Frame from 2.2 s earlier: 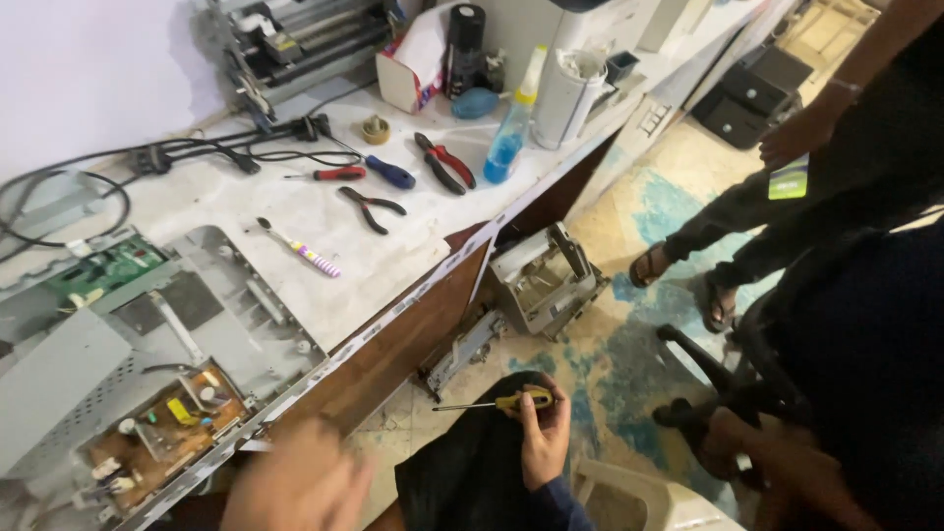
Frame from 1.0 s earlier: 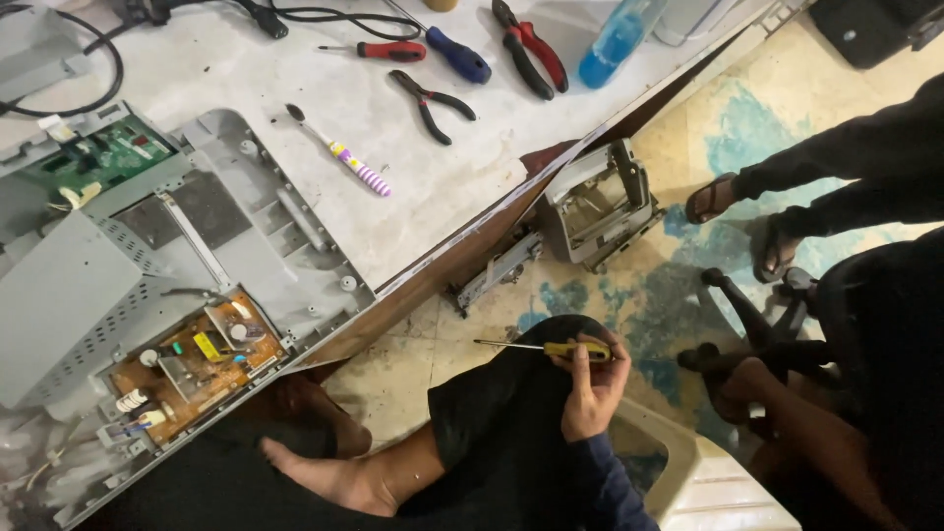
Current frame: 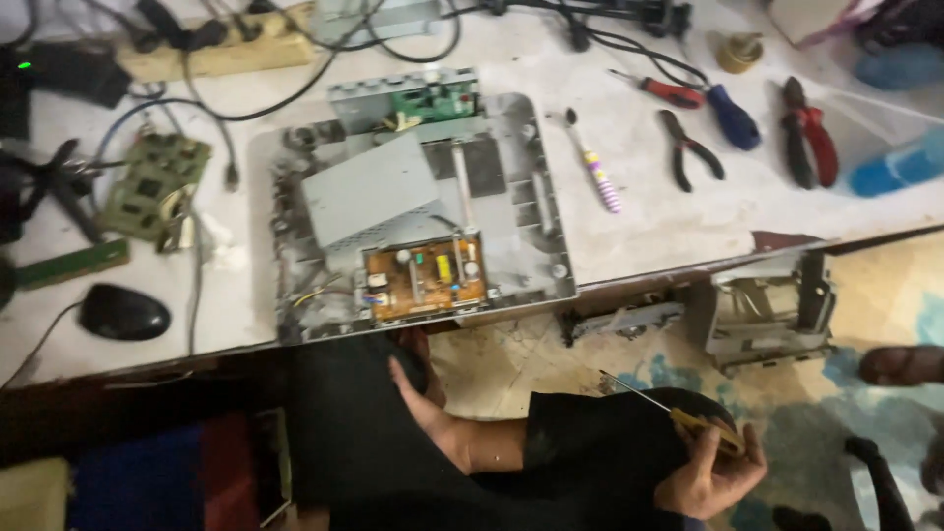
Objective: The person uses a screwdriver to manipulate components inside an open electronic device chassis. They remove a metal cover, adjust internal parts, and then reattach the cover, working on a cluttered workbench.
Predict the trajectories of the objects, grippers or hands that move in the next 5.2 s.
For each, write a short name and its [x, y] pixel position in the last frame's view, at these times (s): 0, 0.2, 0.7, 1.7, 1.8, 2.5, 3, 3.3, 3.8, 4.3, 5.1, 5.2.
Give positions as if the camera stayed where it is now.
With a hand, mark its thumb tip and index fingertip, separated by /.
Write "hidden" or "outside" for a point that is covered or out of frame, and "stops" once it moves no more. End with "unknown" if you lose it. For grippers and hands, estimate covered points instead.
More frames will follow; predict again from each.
yellow-handled screwdriver: [681, 419] [678, 414] [669, 416] [698, 459] [682, 464] hidden hidden hidden hidden hidden [513, 326] [501, 313]
perforated grey metal cover: [372, 195] [372, 195] [374, 189] [435, 364] [461, 383] [474, 438] [468, 442] [449, 436] [471, 409] [486, 375] [431, 295] [423, 289]
right hand: [713, 428]/[748, 429] [711, 424]/[741, 425] [706, 424]/[735, 422] [695, 443]/[688, 406] [640, 432]/[667, 391] [485, 504]/[506, 387] [478, 510]/[498, 391] [479, 506]/[505, 394] [501, 460]/[534, 364] [521, 434]/[547, 349] [475, 352]/[468, 251] [469, 344]/[455, 244]

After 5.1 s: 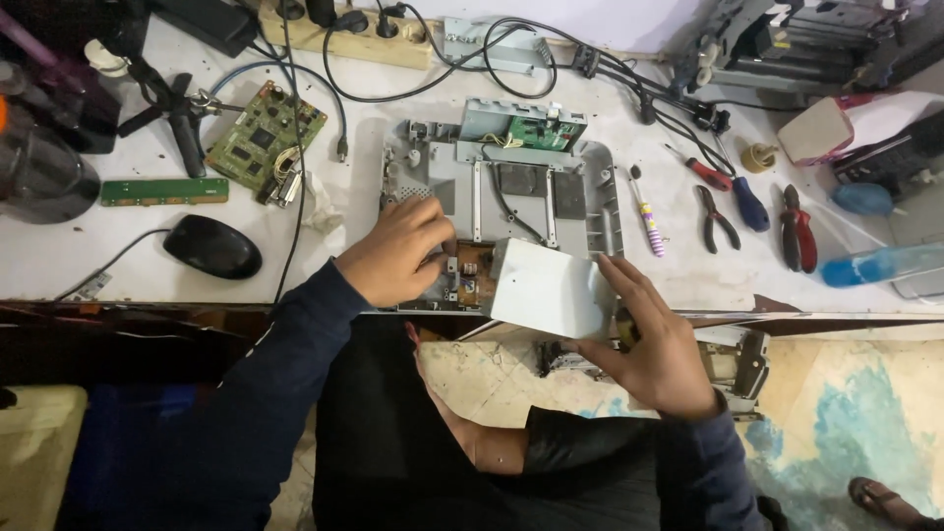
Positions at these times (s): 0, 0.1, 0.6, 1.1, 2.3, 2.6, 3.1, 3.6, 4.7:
yellow-handled screwdriver: [625, 327] [615, 316] [585, 302] [581, 292] [714, 315] [713, 427] [733, 443] [720, 438] [682, 411]
perforated grey metal cover: [550, 291] [543, 285] [519, 276] stops
left hand: [442, 256]/[442, 258] [439, 253]/[439, 252] [434, 251]/[436, 248] [439, 254]/[440, 250] [476, 274]/[456, 243] [541, 303]/[534, 218] [539, 308]/[539, 234] [435, 262]/[434, 259] [437, 257]/[436, 264]
right hand: [578, 345]/[602, 260] [573, 338]/[589, 252] [548, 324]/[552, 245] [555, 317]/[537, 247] [659, 302]/[674, 251] [689, 397]/[689, 376] [721, 435]/[726, 390] [715, 416]/[732, 377] [664, 398]/[684, 355]

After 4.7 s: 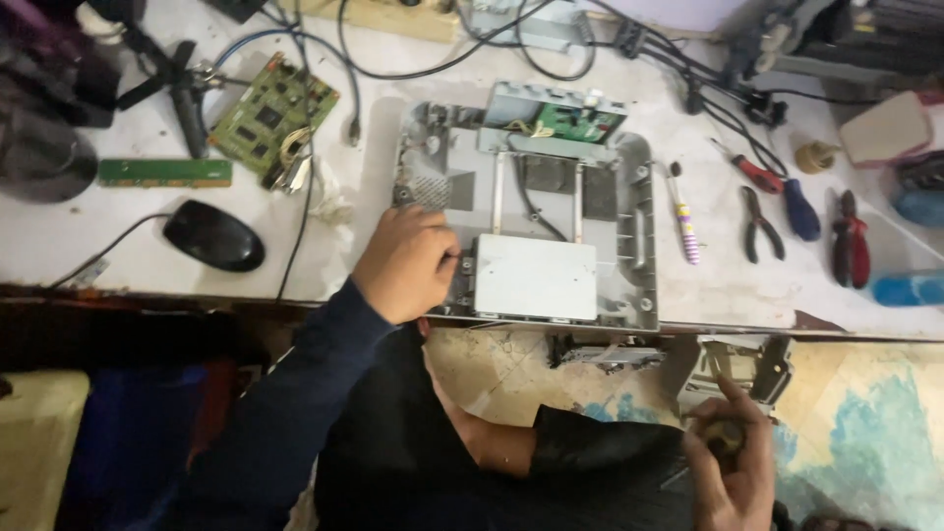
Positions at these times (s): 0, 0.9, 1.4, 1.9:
yellow-handled screwdriver: [711, 445] hidden hidden [812, 458]
left hand: [450, 256]/[449, 263] [258, 236]/[245, 225] [223, 187]/[204, 167] outside

